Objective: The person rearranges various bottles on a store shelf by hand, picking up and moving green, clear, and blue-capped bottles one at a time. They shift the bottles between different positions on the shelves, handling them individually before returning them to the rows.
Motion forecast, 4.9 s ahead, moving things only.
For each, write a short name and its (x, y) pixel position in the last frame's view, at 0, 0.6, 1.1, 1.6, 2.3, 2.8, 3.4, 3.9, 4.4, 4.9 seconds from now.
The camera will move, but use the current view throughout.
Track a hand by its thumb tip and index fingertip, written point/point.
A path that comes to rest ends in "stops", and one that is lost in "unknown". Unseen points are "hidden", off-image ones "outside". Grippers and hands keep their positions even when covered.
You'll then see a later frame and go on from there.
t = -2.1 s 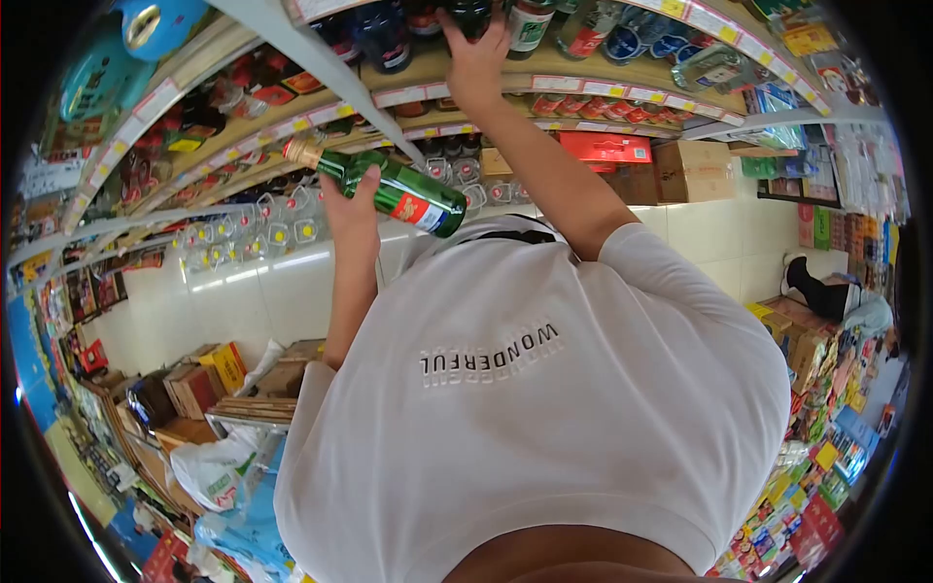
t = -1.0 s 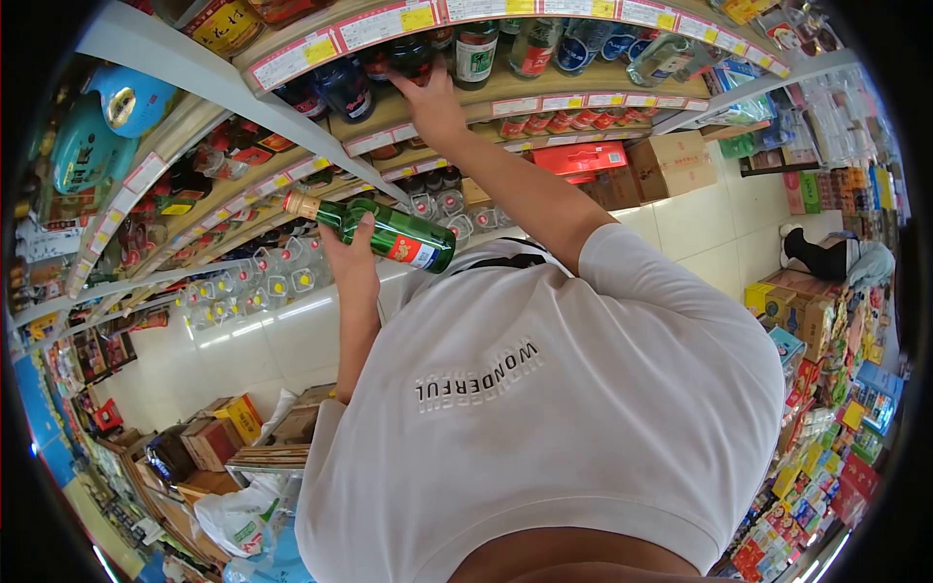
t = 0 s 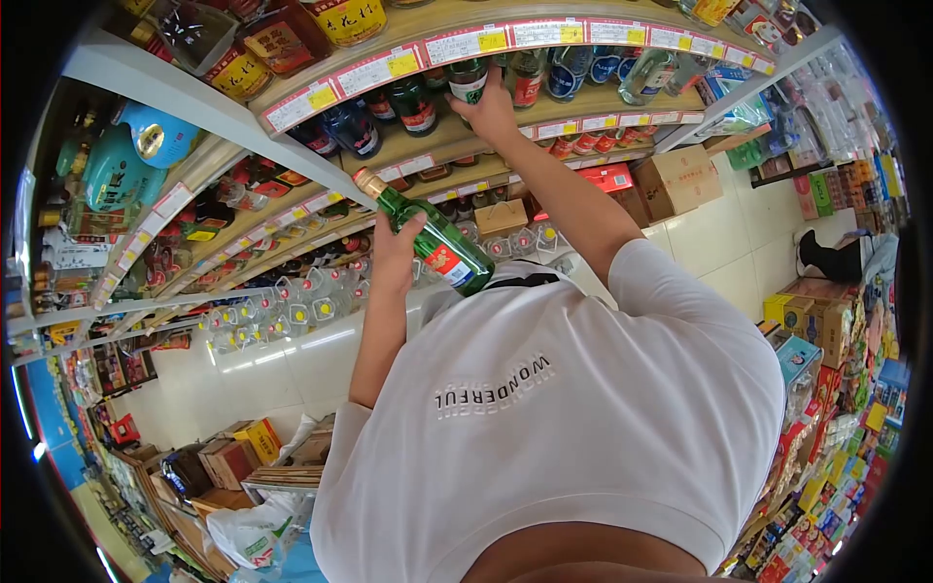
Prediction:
green glass bottle with red label: (437, 242) (452, 215) (486, 149) (474, 94) (470, 90) (462, 93) stops
clear bottle with green and white label: (466, 82) (479, 95) (580, 181) (622, 202) (625, 188) (620, 188) (612, 169) (566, 133) (533, 78) (518, 75)
clear bottle with red label and red cap: (525, 79) (525, 79) (525, 79) (525, 79) (525, 79) (526, 86) (537, 94) (515, 177) (473, 197) (460, 201)
left hand: (419, 214)/(402, 195) (446, 183)/(427, 163) (498, 116)/(468, 100) (497, 67)/(468, 44) (491, 63)/(469, 42) (557, 97)/(509, 69) (558, 84)/(518, 65) (533, 190)/(508, 166) (496, 210)/(472, 185) (481, 211)/(457, 184)
right hand: (448, 97)/(484, 62) (476, 124)/(499, 85) (567, 209)/(592, 173) (606, 222)/(627, 199) (611, 208)/(627, 182) (609, 211)/(622, 184) (602, 194)/(618, 159) (558, 160)/(577, 118) (513, 76)/(558, 44) (500, 79)/(538, 42)

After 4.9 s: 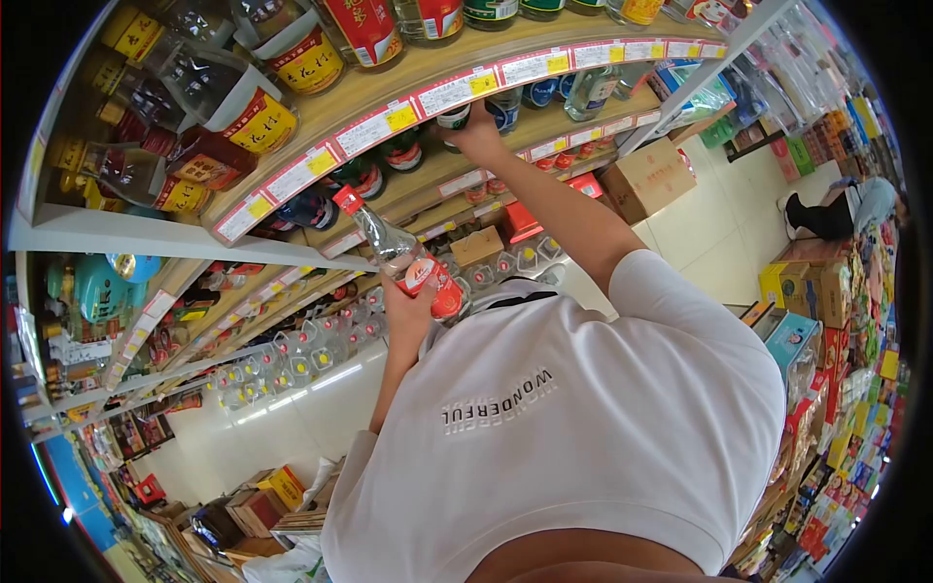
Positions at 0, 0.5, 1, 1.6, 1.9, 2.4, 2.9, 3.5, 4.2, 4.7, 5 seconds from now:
clear bottle with red label and red cap: (413, 268) (423, 269) (531, 231) (657, 184) (654, 177) (660, 164) (648, 103) (647, 67) (622, 70) (643, 71) (643, 71)
clear bottle with red label and red cap: hidden hidden (638, 75) (647, 68) (644, 69) (668, 85) (714, 154) (725, 161) (727, 157) (709, 141) (703, 145)
left hand: (432, 276)/(407, 253) (438, 278)/(418, 253) (542, 256)/(529, 220) (672, 204)/(645, 177) (666, 191)/(643, 170) (668, 174)/(645, 156) (655, 105)/(635, 95) (658, 72)/(625, 45) (629, 76)/(597, 54) (716, 158)/(686, 137) (709, 150)/(681, 129)
right hand: (434, 131)/(467, 82) (451, 150)/(483, 111) (640, 129)/(657, 126) (636, 69)/(660, 54) (631, 73)/(648, 55) (667, 104)/(675, 80) (714, 171)/(717, 150) (724, 180)/(724, 155) (726, 162)/(719, 141) (706, 143)/(709, 126) (707, 123)/(702, 126)

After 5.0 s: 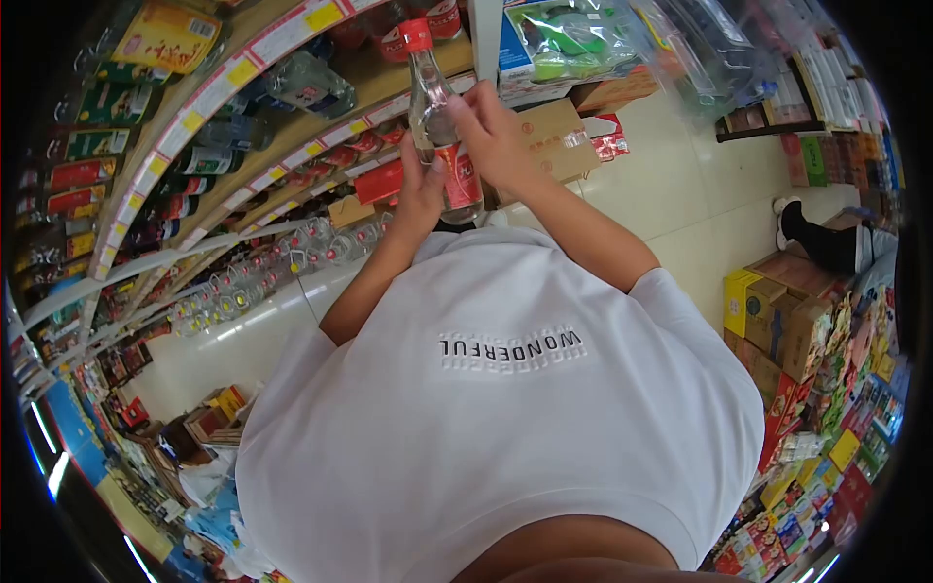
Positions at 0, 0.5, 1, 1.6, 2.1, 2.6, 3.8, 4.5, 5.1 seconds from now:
clear bottle with red label and red cap: (445, 143) (422, 146) (381, 99) (334, 68) (338, 62) (337, 65) (354, 63) stops
left hand: (439, 155)/(422, 118) (422, 173)/(395, 135) (339, 89)/(281, 97) (328, 94)/(276, 100) (326, 133)/(290, 127) (359, 120)/(345, 113) (373, 82)/(358, 95) (371, 82)/(355, 93) (380, 87)/(366, 88)
right hand: (443, 107)/(463, 106) (404, 160)/(431, 119) (360, 117)/(400, 70) (315, 80)/(356, 15) (321, 80)/(349, 30) (325, 77)/(350, 31) (387, 63)/(416, 43) (409, 58)/(444, 30) (428, 33)/outside

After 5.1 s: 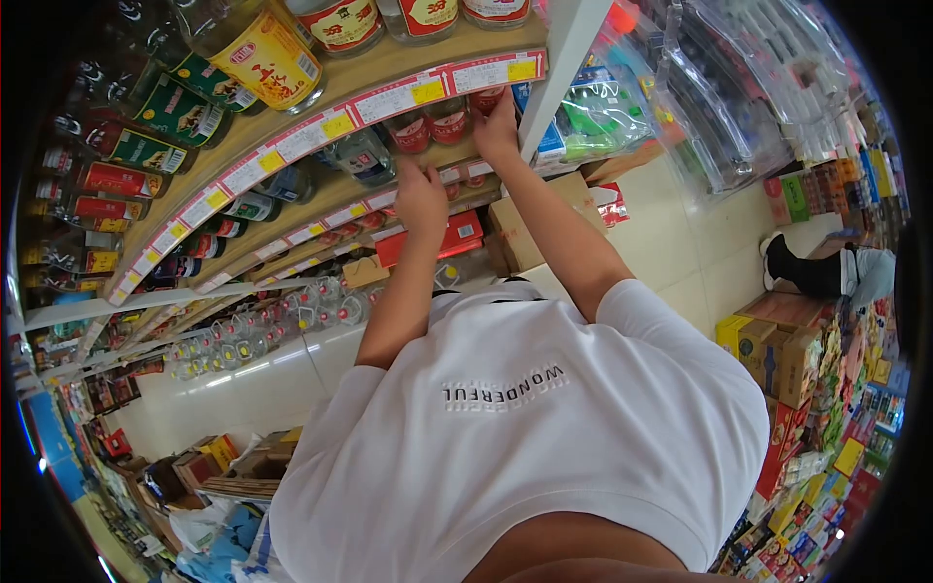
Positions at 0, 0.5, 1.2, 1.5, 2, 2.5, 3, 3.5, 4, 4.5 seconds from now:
clear bottle with red label and red cap: (448, 121) (447, 120) (444, 116) (444, 118) (443, 116) (438, 116) (425, 122) stops
clear bottle with red label and red cap: (408, 133) (408, 133) (408, 133) (410, 132) (407, 131) (404, 131) (389, 136) stops
left hand: (434, 159)/(420, 158) (462, 141)/(441, 154) (459, 135)/(445, 151) (432, 146)/(421, 163) (426, 143)/(415, 161) (422, 145)/(415, 160) (368, 193)/(357, 192) (345, 164)/(315, 160) (348, 162)/(318, 161) (354, 181)/(326, 158)
right hand: (475, 110)/(505, 80) (473, 115)/(499, 91) (470, 116)/(493, 90) (464, 119)/(494, 89) (442, 137)/(464, 121) (438, 138)/(459, 120) (408, 172)/(418, 151) (356, 179)/(384, 148) (336, 171)/(377, 140) (346, 168)/(397, 123)

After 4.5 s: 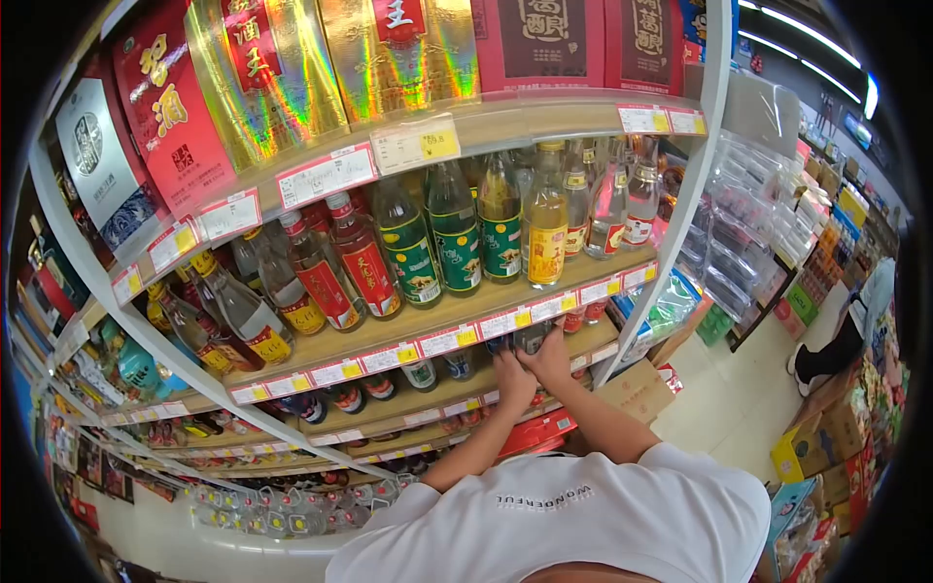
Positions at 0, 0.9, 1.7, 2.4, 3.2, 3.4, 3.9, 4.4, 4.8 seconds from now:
clear bottle with blue cap: (531, 338) (548, 351) (531, 357) (509, 347) (523, 342) (521, 344) (513, 361) (501, 377) (417, 455)
left hand: (526, 358)/(504, 338) (559, 356)/(539, 332) (546, 366)/(525, 338) (527, 354)/(507, 338) (539, 350)/(505, 330) (537, 351)/(507, 335) (526, 360)/(511, 346) (505, 378)/(490, 363) (412, 456)/(402, 449)
right hand: (519, 349)/(558, 316) (536, 369)/(548, 344) (532, 373)/(545, 342) (517, 378)/(531, 346) (518, 360)/(535, 338) (516, 364)/(531, 338) (512, 373)/(529, 343) (498, 386)/(517, 352) (472, 442)/(482, 417)

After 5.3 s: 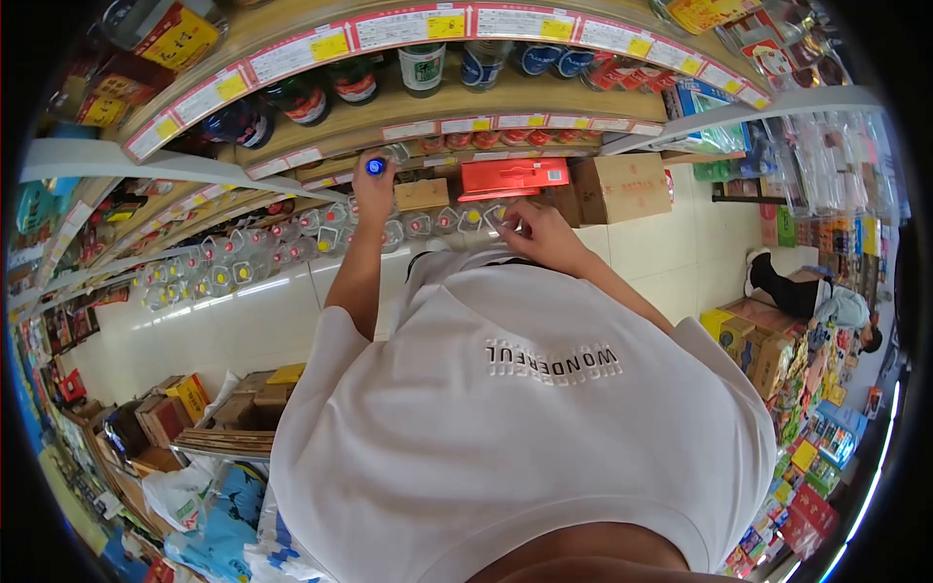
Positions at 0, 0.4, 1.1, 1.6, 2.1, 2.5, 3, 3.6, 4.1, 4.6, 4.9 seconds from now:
clear bottle with blue cap: (386, 160) (395, 147) hidden hidden hidden hidden (401, 168) (462, 167) (567, 91) (586, 73) (585, 73)
left hand: (394, 160)/(380, 154) (411, 145)/(401, 142) (402, 149)/(401, 146) (403, 139)/(397, 134) (401, 144)/(397, 139) (406, 140)/(399, 132) (408, 170)/(394, 163) (475, 169)/(452, 151) (596, 97)/(576, 71) (620, 77)/(587, 60) (620, 75)/(579, 49)
right hand: (502, 234)/(509, 221) (524, 236)/(533, 233) (525, 232)/(533, 232) (526, 228)/(535, 229) (527, 228)/(535, 231) (527, 228)/(534, 230) (511, 227)/(517, 225) (472, 191)/(487, 140) (563, 111)/(585, 76) (574, 98)/(603, 64) (570, 101)/(592, 67)

